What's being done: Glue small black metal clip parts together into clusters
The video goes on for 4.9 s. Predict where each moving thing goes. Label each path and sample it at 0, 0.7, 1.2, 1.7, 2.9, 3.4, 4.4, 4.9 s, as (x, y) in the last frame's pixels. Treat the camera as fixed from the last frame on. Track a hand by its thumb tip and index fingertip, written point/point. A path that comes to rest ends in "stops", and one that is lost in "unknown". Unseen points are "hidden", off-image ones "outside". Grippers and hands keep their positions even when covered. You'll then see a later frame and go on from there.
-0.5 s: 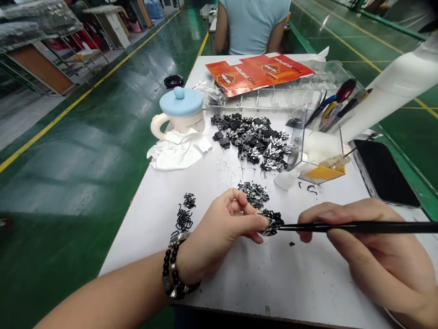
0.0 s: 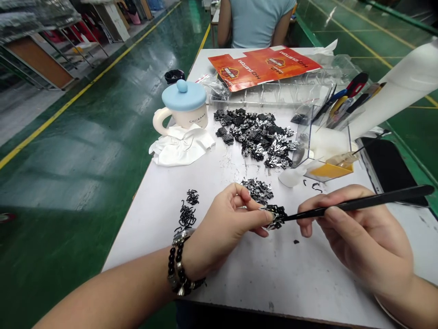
black tweezers: (359, 203) (363, 206) (381, 209) (319, 224) (329, 228) (333, 227) (327, 229) (324, 230)
cluster of black and silver clip parts: (275, 217) (274, 219) (277, 219) (280, 222) (284, 229) (285, 228) (280, 227) (280, 228)
left hand: (278, 215)/(250, 202) (278, 217)/(251, 203) (279, 218)/(252, 203) (281, 224)/(251, 204) (290, 235)/(259, 207) (284, 229)/(262, 209) (278, 229)/(248, 207) (277, 231)/(250, 211)
right hand: (328, 213)/(327, 205) (325, 215)/(324, 209) (386, 227)/(387, 215) (284, 236)/(295, 224) (290, 244)/(309, 231) (292, 243)/(312, 228) unknown

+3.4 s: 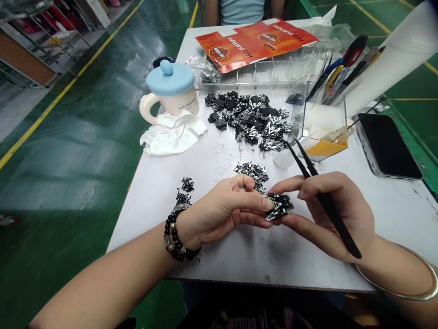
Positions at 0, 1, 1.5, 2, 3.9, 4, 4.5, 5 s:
black tweezers: (323, 198) (309, 202) (303, 204) (302, 205) (329, 213) (309, 200) (303, 192) (303, 192)
cluster of black and silver clip parts: (279, 207) (274, 207) (274, 208) (275, 208) (269, 204) (267, 198) (271, 188) (279, 217)
left hand: (275, 205)/(254, 188) (270, 207)/(241, 188) (269, 208)/(243, 192) (270, 208)/(245, 194) (269, 203)/(241, 187) (267, 197)/(239, 183) (273, 181)/(250, 180) (265, 179)/(250, 181)

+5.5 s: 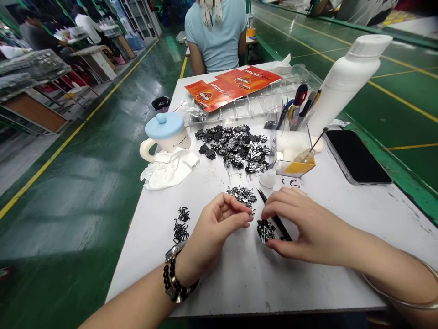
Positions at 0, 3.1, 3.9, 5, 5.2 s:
cluster of black and silver clip parts: (266, 230) (280, 262) (280, 258) (282, 271) (282, 270)
left hand: (252, 216)/(243, 211) (277, 288)/(279, 249) (274, 258)/(281, 242) (277, 293)/(281, 253) (278, 297)/(279, 254)

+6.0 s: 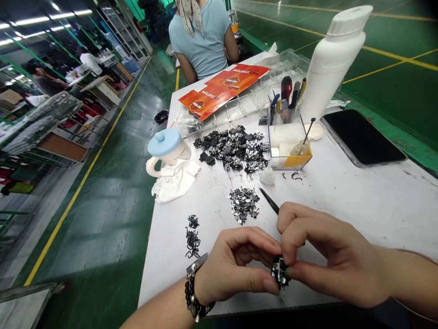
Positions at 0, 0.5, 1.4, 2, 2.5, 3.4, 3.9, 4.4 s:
cluster of black and silver clip parts: (279, 271) (285, 276) (261, 262) (257, 254) (263, 229) (269, 235) (264, 231) (264, 230)
small curved black clip part: (299, 177) (299, 177) (299, 177) (299, 180) (278, 242) (264, 207) stops
left hand: (279, 300)/(277, 257) (287, 304)/(281, 268) (246, 248)/(267, 244) (244, 243)/(264, 237) (260, 229)/(265, 215) (266, 235)/(271, 220) (259, 229)/(266, 218) (261, 229)/(266, 218)
right hand: (286, 269)/(292, 267) (290, 283)/(277, 280) (308, 187)/(316, 191) (305, 178)/(305, 182) (287, 239)/(289, 245) (285, 240)/(287, 251) (283, 237)/(274, 238) (277, 236)/(277, 242)

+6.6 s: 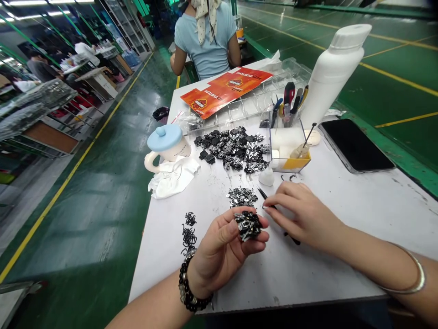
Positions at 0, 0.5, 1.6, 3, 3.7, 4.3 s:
cluster of black and silver clip parts: (248, 226) (252, 227) (252, 234) (274, 247) stops
left hand: (243, 222)/(255, 213) (244, 225)/(257, 213) (245, 231)/(259, 221) (268, 244)/(276, 231) (275, 247)/(278, 232) (273, 247)/(277, 233)
right hand: (273, 208)/(267, 207) (269, 207)/(269, 212) (274, 229)/(275, 230) (283, 231)/(281, 238) (284, 245)/(277, 238) (285, 235)/(281, 238)

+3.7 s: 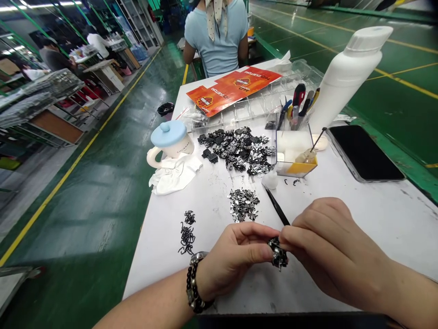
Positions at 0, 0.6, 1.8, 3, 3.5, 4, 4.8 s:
cluster of black and silver clip parts: (278, 253) (277, 256) (280, 243) (267, 237) (267, 234) (267, 241) (260, 229)
left hand: (277, 254)/(280, 238) (275, 254)/(280, 239) (267, 263)/(269, 224) (268, 247)/(269, 232) (270, 244)/(265, 230) (264, 251)/(267, 235) (261, 235)/(257, 225)
right hand: (286, 253)/(279, 245) (288, 242)/(283, 245) (284, 254)/(274, 233) (274, 241)/(272, 239) (269, 235)/(279, 244) (276, 240)/(263, 235) (272, 244)/(265, 226)

